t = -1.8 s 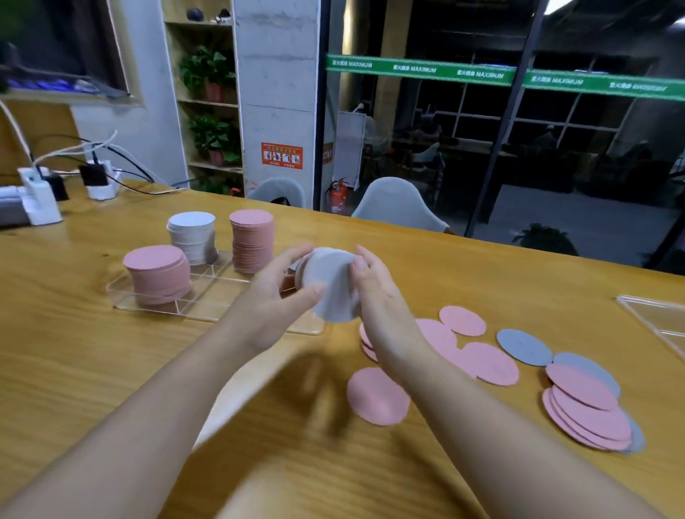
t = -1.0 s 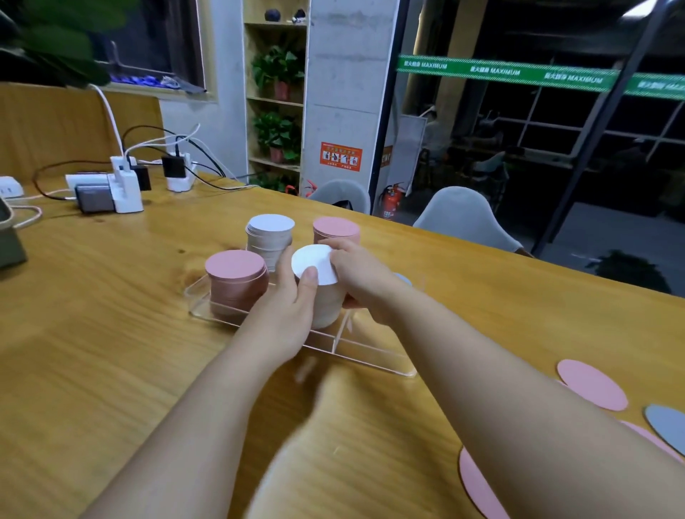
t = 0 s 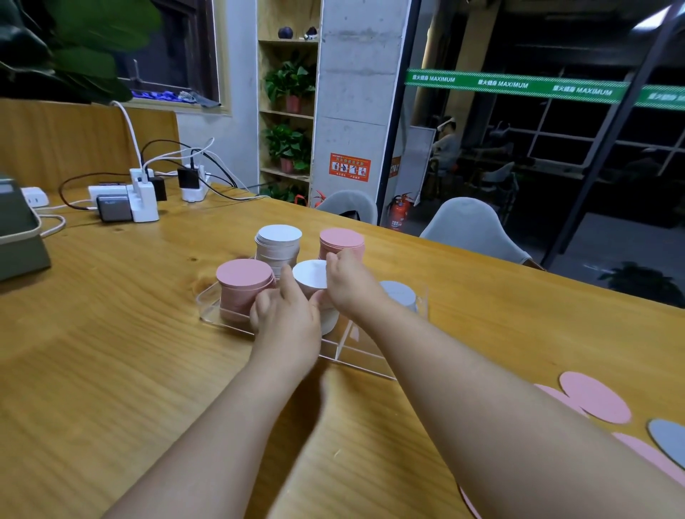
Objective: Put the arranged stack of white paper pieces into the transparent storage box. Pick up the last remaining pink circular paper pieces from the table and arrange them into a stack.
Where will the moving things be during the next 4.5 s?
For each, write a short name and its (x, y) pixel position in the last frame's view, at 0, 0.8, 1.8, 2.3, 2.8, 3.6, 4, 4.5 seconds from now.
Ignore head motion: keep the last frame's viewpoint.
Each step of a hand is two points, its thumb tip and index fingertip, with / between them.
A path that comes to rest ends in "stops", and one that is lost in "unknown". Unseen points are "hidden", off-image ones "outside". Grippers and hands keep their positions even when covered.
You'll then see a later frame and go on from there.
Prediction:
left hand: (314, 289)/(279, 260) (521, 467)/(478, 361) (621, 481)/(652, 456) (634, 483)/(682, 471) outside (640, 490)/(682, 463) outside (661, 501)/outside
right hand: (329, 259)/(331, 267) (603, 459)/(592, 414) outside outside outside outside outside/(680, 471) outside

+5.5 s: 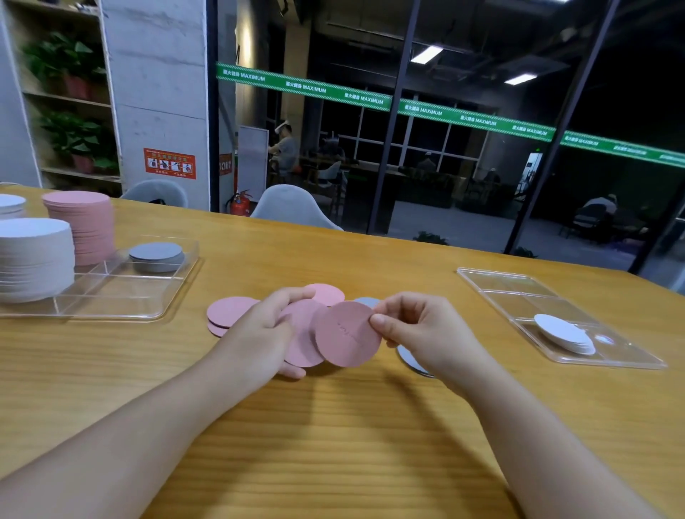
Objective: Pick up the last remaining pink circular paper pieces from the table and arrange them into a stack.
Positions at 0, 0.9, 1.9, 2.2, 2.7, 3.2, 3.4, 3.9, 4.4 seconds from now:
stack of pink paper circles: (301, 333) (231, 289) (259, 307) (261, 306) (278, 310) (263, 308) (265, 306) (277, 314) (270, 312)
left hand: (288, 315)/(319, 286) (219, 277)/(224, 249) (252, 292)/(262, 267) (252, 283)/(275, 263) (274, 295)/(291, 267) (248, 295)/(270, 263) (254, 297)/(279, 270) (277, 305)/(291, 274) (261, 298)/(289, 273)
right hand: (371, 316)/(369, 320) (330, 309)/(326, 302) (367, 276)/(355, 284) (327, 290)/(319, 296) (302, 310)/(304, 317) (264, 385)/(273, 326) (290, 348)/(300, 304) (302, 311)/(293, 312) (303, 340)/(309, 331)

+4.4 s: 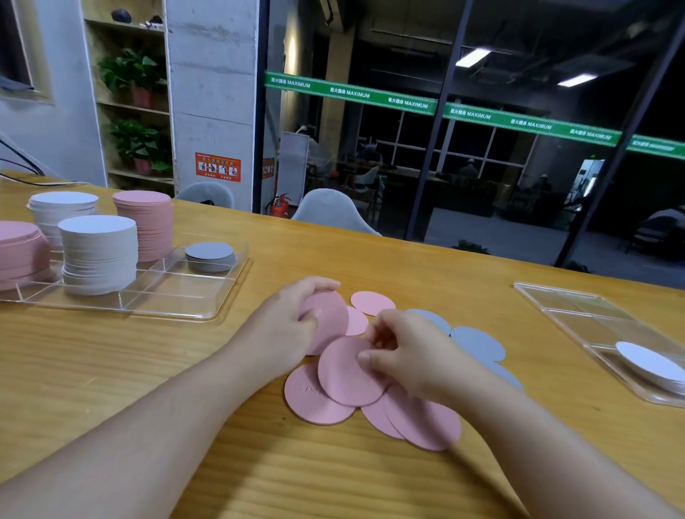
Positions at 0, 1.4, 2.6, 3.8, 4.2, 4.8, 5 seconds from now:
stack of pink paper circles: (323, 320) (316, 316) (338, 333) (335, 342) (359, 322) (343, 322) (300, 294)
left hand: (314, 305)/(344, 281) (312, 307)/(331, 272) (337, 316)/(358, 283) (359, 315)/(368, 294) (352, 328)/(386, 259) (323, 318)/(359, 279) (281, 304)/(300, 251)
right hand: (357, 353)/(365, 345) (312, 406)/(320, 363) (408, 418)/(394, 367) (386, 311)/(392, 316) (379, 290)/(376, 276) (392, 302)/(365, 305) (391, 307)/(382, 292)

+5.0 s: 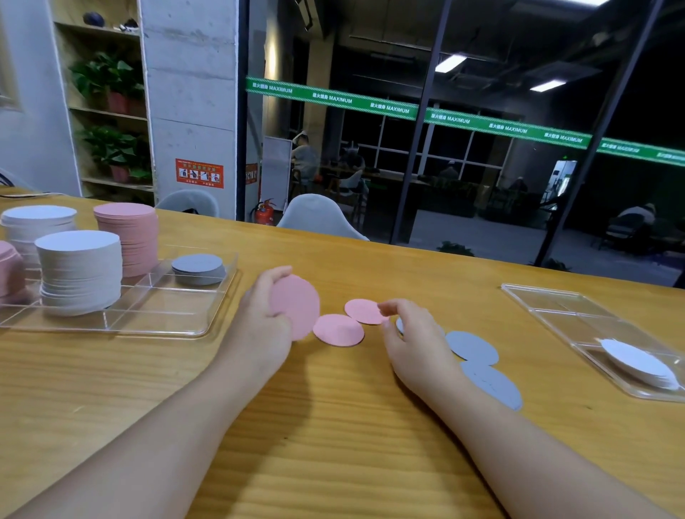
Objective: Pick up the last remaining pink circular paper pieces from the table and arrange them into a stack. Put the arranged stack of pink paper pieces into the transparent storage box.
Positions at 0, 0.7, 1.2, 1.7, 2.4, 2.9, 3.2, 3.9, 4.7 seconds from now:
stack of pink paper circles: (294, 307) (298, 317) (286, 312) (288, 315) (308, 313) (310, 318) (308, 320) (311, 311) outside
pink paper circle: (365, 311) (374, 310) (339, 325) (336, 341) hidden hidden hidden hidden hidden
left hand: (275, 317)/(293, 263) (279, 325)/(296, 274) (267, 322)/(279, 269) (269, 322)/(282, 270) (292, 320)/(297, 269) (298, 324)/(302, 276) (293, 321)/(302, 273) (319, 335)/(319, 262) (22, 254)/outside
right hand: (386, 316)/(376, 301) (368, 314)/(383, 277) (344, 308)/(342, 293) (322, 339)/(334, 313) (320, 288)/(319, 279) (323, 290)/(297, 304) (316, 307)/(308, 291) (308, 308)/(313, 285) (183, 348)/(197, 285)

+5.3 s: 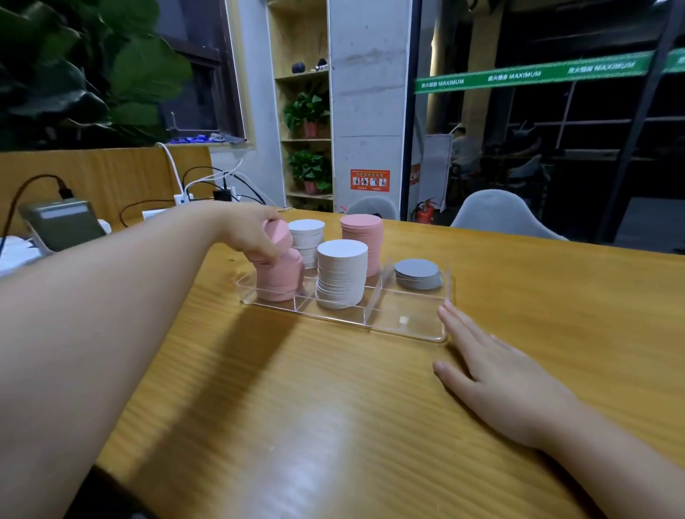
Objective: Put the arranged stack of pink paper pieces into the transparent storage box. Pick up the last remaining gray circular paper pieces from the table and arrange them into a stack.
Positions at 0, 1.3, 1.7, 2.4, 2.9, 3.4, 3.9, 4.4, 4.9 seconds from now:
left hand: (279, 258)/(284, 220) (390, 283)/(373, 228) (615, 364)/(593, 290) outside outside (680, 361)/outside (672, 361)/outside (647, 362)/outside (613, 355)/(646, 313)
right hand: (432, 356)/(435, 295) (532, 318)/(537, 266) outside outside outside outside outside outside outside

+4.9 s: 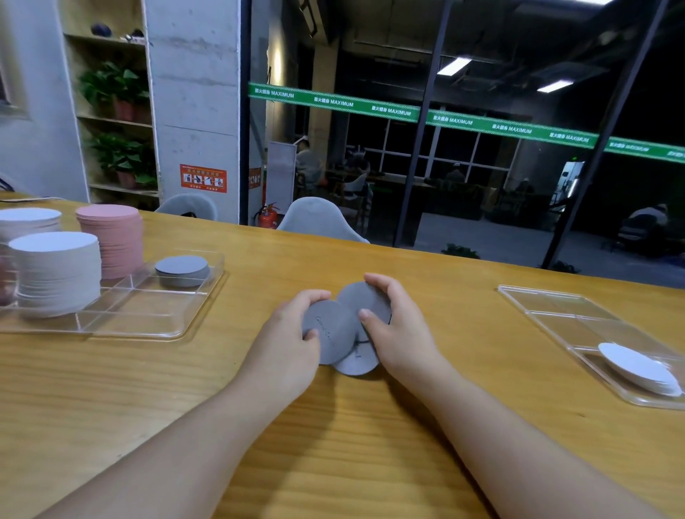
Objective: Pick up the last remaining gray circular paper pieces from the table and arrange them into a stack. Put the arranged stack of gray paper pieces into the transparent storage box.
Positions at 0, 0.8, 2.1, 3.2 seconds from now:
stack of gray paper circles: (329, 332) (321, 323) (316, 326) (187, 248)
left hand: (313, 326)/(334, 289) (325, 340)/(327, 269) (333, 344)/(329, 286) (193, 266)/(197, 231)
right hand: (362, 307)/(362, 271) (335, 312)/(327, 278) (319, 327)/(319, 327) (307, 338)/(309, 309)

